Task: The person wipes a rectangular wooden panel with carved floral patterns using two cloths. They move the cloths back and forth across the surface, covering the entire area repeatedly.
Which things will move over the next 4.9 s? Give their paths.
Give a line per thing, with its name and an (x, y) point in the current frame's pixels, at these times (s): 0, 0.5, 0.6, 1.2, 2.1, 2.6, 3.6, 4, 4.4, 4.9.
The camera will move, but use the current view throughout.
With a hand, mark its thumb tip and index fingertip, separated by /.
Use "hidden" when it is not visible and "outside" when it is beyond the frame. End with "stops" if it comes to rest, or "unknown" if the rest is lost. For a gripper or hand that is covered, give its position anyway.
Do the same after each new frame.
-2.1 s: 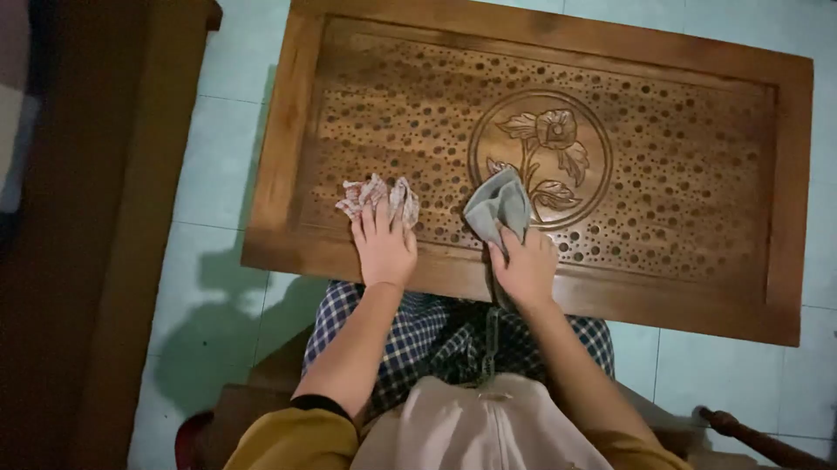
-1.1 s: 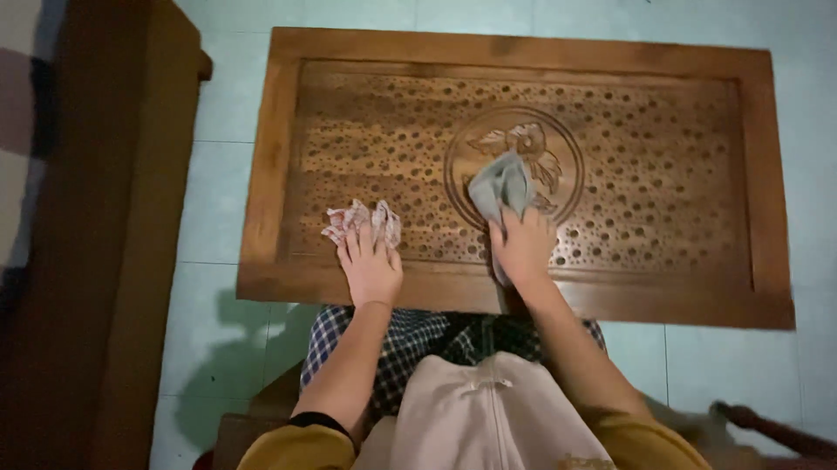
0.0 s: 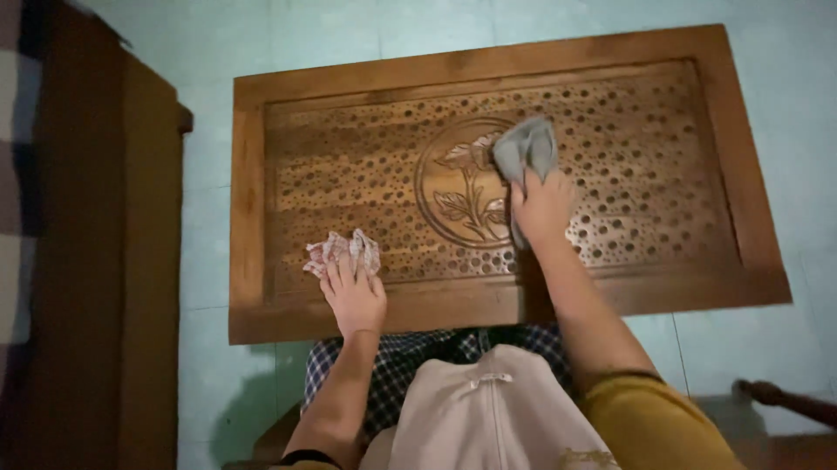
gray cloth: (527, 154) (562, 169) (564, 135) (575, 150) (632, 90) (647, 212) (677, 203) (698, 193) (728, 145) (544, 226)
left hand: (370, 275)/(362, 260) (367, 277)/(360, 261) (367, 276)/(360, 264) (367, 273)/(359, 272) (368, 276)/(360, 272) (366, 277)/(361, 266) (368, 277)/(349, 260) (366, 280)/(362, 279) (364, 277)/(359, 281) (366, 280)/(358, 265)
right hand: (514, 184)/(528, 173) (547, 193)/(561, 184) (548, 157)/(564, 150) (556, 178)/(574, 169) (609, 108)/(628, 99) (620, 228)/(642, 222) (647, 221)/(667, 216) (673, 209)/(690, 202) (704, 159)/(721, 156) (524, 251)/(540, 242)

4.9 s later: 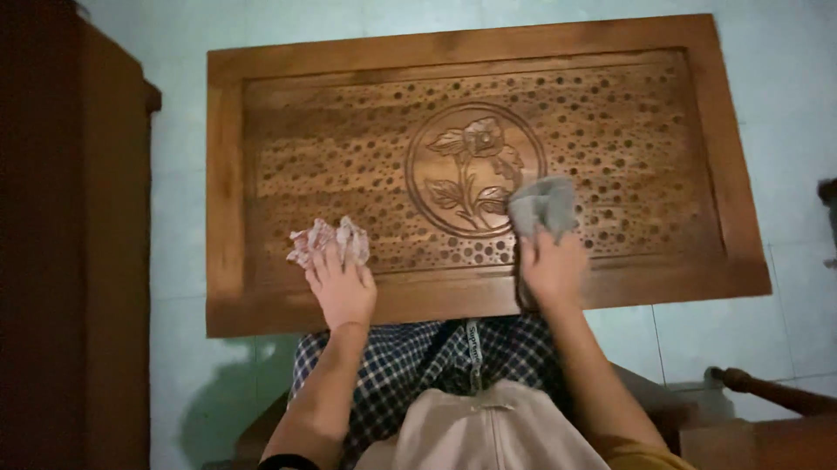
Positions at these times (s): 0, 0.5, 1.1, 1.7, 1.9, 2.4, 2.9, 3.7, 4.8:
gray cloth: (543, 213) (502, 70) (448, 216) (386, 73) (383, 92) (427, 243) (425, 233) (429, 240) (423, 236)
pink and white patterned cloth: (328, 243) (328, 242) (325, 243) (326, 242) (326, 242) (324, 242) (335, 110) (283, 264) (256, 137)
left hand: (360, 267)/(350, 253) (360, 266)/(352, 248) (360, 266)/(349, 246) (360, 263)/(350, 248) (360, 264)/(349, 244) (360, 263)/(348, 240) (369, 129)/(363, 110) (322, 278)/(300, 252) (286, 148)/(275, 124)
right hand: (522, 238)/(538, 229) (490, 90)/(506, 78) (440, 248)/(449, 229) (377, 98)/(391, 81) (372, 124)/(391, 112) (427, 276)/(433, 256) (425, 271)/(427, 249) (428, 276)/(433, 255) (424, 272)/(425, 252)

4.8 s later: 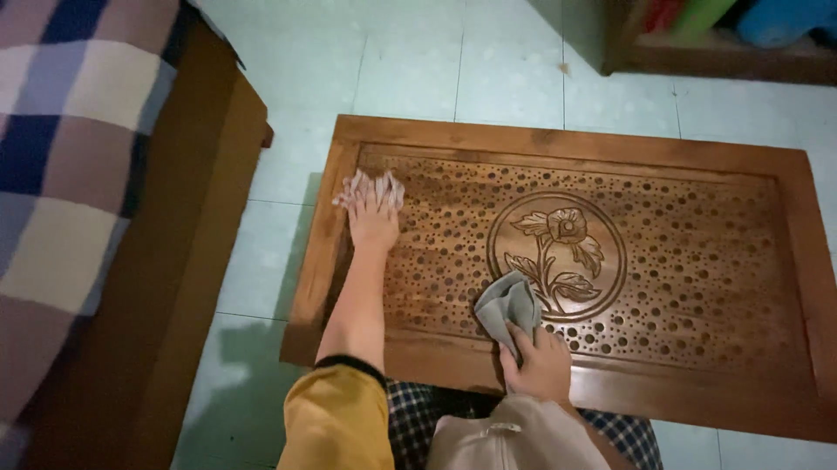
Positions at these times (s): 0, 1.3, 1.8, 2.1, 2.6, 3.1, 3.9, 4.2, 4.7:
gray cloth: (507, 309) (651, 366) (710, 380) (539, 365) (610, 369) (713, 377) (559, 348) (687, 351) (593, 324)
pink and white patterned cloth: (370, 192) (417, 356) (370, 338) (486, 362) (443, 351) (379, 336) (496, 357) (404, 332) (482, 323)
left hand: (393, 205)/(387, 183) (441, 357)/(422, 331) (399, 362)/(389, 342) (519, 401)/(508, 371) (470, 363)/(456, 337) (414, 354)/(409, 325) (520, 373)/(516, 343) (423, 339)/(423, 313) (504, 345)/(495, 316)
right hand: (504, 345)/(507, 325) (615, 387)/(626, 389) (680, 397)/(699, 394) (528, 402)/(539, 380) (582, 400)/(589, 392) (680, 391)/(695, 386) (543, 392)/(552, 384) (667, 371)/(674, 371) (585, 362)/(599, 348)

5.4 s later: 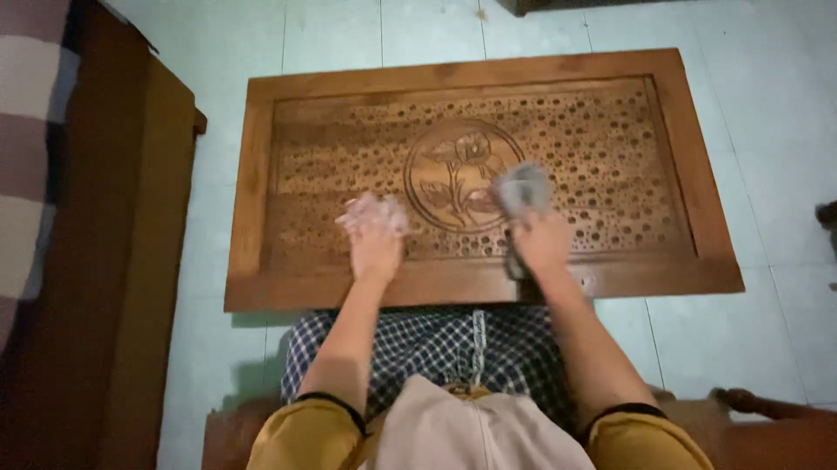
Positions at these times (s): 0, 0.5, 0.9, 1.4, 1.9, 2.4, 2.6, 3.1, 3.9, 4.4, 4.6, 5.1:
gray cloth: (522, 195) (440, 186) (573, 179) (585, 197) (586, 213) (497, 221) (612, 233) (550, 227) (609, 228) (522, 209) (606, 211) (552, 181)
pink and white patterned cloth: (373, 215) (353, 226) (349, 223) (511, 224) (333, 230) (374, 241) (313, 246) (367, 247) (315, 248) (380, 228) (323, 225) (362, 197)
left hand: (395, 228)/(392, 211) (380, 251)/(372, 233) (377, 244)/(370, 233) (528, 259)/(524, 243) (357, 241)/(337, 211) (391, 256)/(386, 231) (340, 265)/(332, 256) (389, 262)/(389, 241) (342, 263)/(332, 256) (400, 250)/(392, 229) (350, 237)/(336, 227) (370, 207)/(363, 178)
right hand: (515, 222)/(527, 219) (430, 214)/(432, 220) (559, 207)/(573, 207) (567, 227)/(581, 210) (571, 239)/(585, 227) (498, 256)/(510, 246) (591, 254)/(608, 242) (537, 259)/(552, 258) (590, 248)/(609, 240) (513, 244)/(524, 237) (586, 229)/(602, 222) (539, 213)/(552, 208)

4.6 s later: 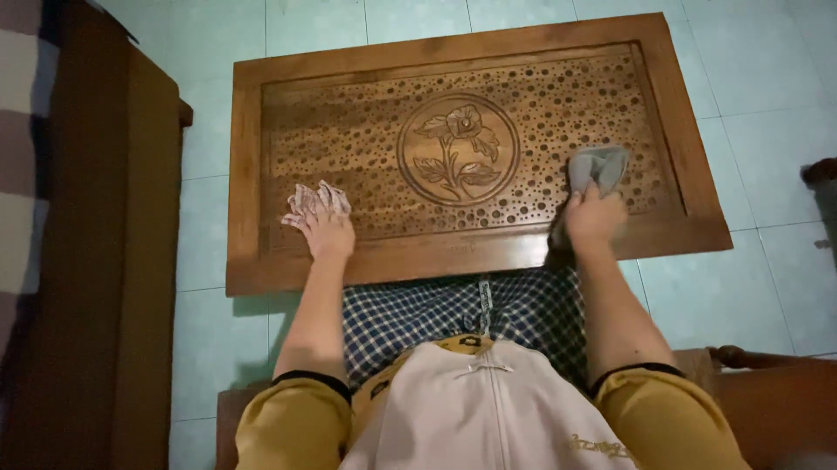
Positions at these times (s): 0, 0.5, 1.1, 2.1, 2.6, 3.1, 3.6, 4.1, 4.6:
gray cloth: (596, 174) (542, 149) (516, 112) (491, 64) (512, 50) (628, 68) (485, 81) (652, 95) (500, 99)
pink and white patterned cloth: (316, 204) (354, 172) (376, 123) (409, 87) (393, 76) (309, 91) (414, 101) (297, 123) (413, 123)
left hand: (345, 215)/(330, 206) (363, 182)/(355, 153) (379, 129)/(362, 107) (430, 108)/(431, 95) (415, 86)/(411, 66) (335, 101)/(325, 79) (430, 117)/(435, 99) (314, 139)/(312, 136) (434, 137)/(432, 118)
right hand: (578, 193)/(594, 185) (531, 182)/(543, 176) (506, 149)/(520, 138) (480, 96)/(489, 97) (492, 79)/(505, 76) (611, 87)/(622, 84) (478, 117)/(491, 108) (637, 115)/(651, 125) (482, 129)/(495, 122)

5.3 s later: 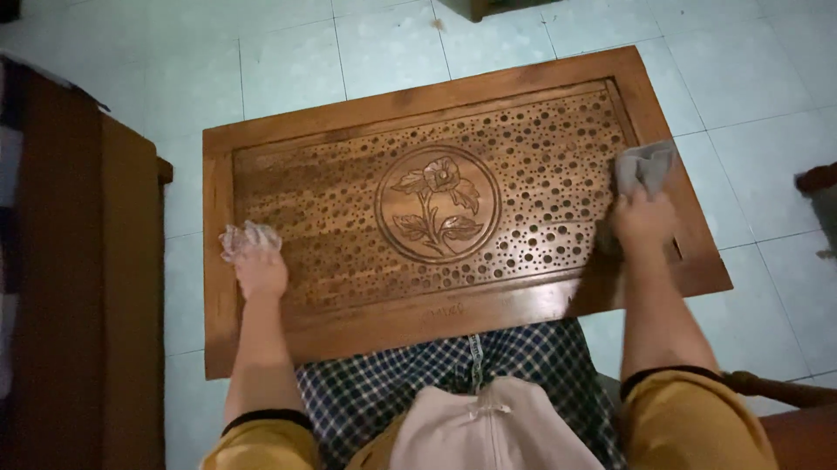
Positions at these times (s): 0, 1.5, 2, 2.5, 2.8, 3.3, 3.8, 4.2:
gray cloth: (642, 172) (460, 252) (506, 271) (592, 262) (449, 279) (621, 246) (435, 279) (607, 245)
pink and white patterned cloth: (250, 242) (396, 286) (366, 303) (290, 308) (388, 295) (250, 317) (381, 297) (241, 342)
left hand: (281, 236)/(263, 222) (412, 306)/(418, 279) (396, 327)/(372, 312) (322, 327)/(309, 319) (409, 311)/(406, 291) (278, 328)/(265, 318) (403, 321)/(402, 292) (273, 334)/(258, 325)
right hand: (622, 193)/(637, 193) (466, 288)/(474, 277) (499, 313)/(507, 308) (575, 284)/(591, 279) (451, 317)/(459, 310) (603, 266)/(618, 257) (441, 316)/(448, 297) (590, 272)/(611, 276)

